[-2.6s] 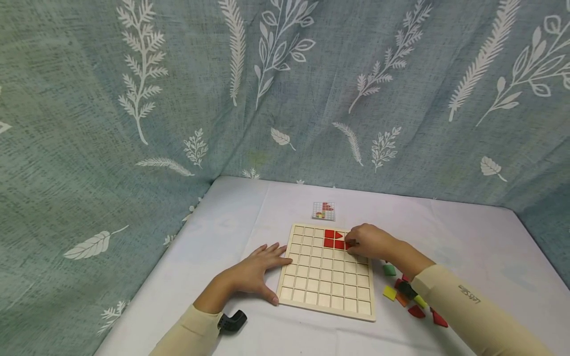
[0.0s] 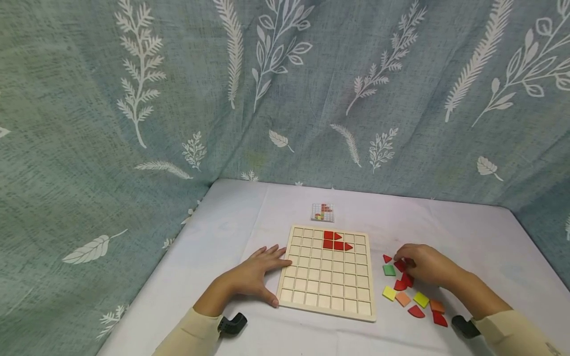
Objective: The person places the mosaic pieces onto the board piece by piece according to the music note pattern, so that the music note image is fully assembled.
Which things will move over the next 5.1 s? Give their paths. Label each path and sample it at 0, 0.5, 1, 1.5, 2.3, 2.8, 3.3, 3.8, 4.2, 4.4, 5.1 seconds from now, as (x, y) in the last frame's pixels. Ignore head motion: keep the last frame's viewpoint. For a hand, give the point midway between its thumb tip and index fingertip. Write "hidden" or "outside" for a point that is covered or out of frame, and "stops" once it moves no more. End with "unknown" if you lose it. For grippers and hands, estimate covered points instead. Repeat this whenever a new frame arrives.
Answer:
red square mosaic piece: (400, 266) (401, 263) (397, 257) (374, 252) (344, 255) (333, 256) (328, 254) stops
right hand: (387, 266) (386, 266) (382, 260) (359, 253) (330, 256) (319, 257) (315, 256) (311, 257) (316, 256) (319, 256) (347, 253)

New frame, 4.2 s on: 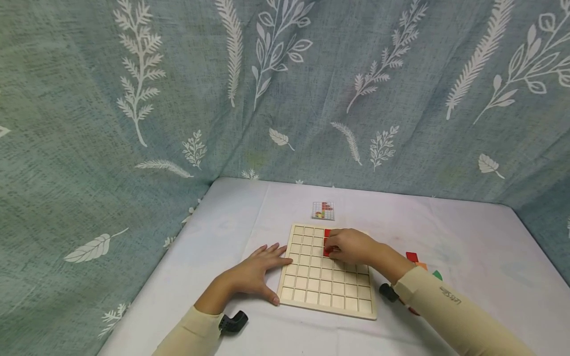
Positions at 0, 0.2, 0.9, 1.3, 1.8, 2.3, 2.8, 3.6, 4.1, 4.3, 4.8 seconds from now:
red square mosaic piece: (412, 257) (412, 257) hidden hidden hidden (411, 256) (409, 253) (369, 247) (348, 249) (343, 250) (339, 251)
right hand: (316, 254) (320, 254) (348, 252) (362, 254) (385, 252) (395, 256) (390, 257) (352, 250) (332, 254) (327, 255) (324, 256)

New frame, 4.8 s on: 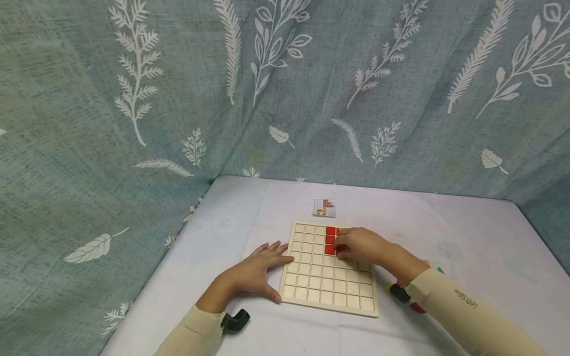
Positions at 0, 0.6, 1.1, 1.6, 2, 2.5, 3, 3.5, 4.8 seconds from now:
red square mosaic piece: (410, 276) (410, 276) (410, 276) (410, 276) (410, 276) (410, 276) (410, 272) (409, 266) (360, 251)
right hand: (325, 254) (325, 253) (326, 253) (344, 253) (371, 252) (390, 266) (393, 274) (391, 267) (345, 252)

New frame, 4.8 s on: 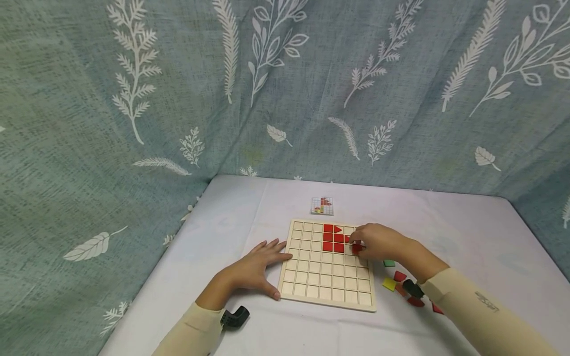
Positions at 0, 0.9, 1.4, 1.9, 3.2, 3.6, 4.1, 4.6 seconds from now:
red triangle mosaic piece: hidden hidden hidden hidden (385, 246) (382, 244) (384, 242) (372, 241)
right hand: (343, 249) (336, 249) (339, 248) (353, 244) (369, 253) (368, 251) (368, 250) (356, 248)

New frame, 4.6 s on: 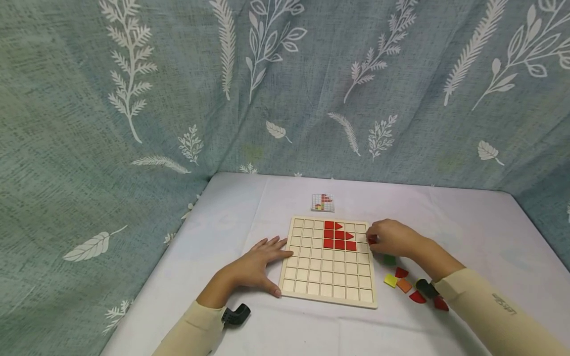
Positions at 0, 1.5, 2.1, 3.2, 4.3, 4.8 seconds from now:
red triangle mosaic piece: (373, 238) (362, 246) stops
right hand: (357, 245) (348, 248) (349, 245) (370, 245) (411, 258) (410, 261)

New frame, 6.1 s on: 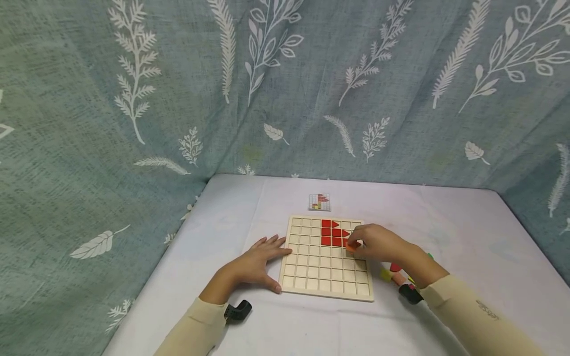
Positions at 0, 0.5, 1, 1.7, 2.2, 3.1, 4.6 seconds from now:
orange square mosaic piece: (350, 249) (335, 252) (327, 251) stops
right hand: (337, 250) (324, 253) (317, 253) (312, 253) (313, 253) (348, 249) (369, 257)

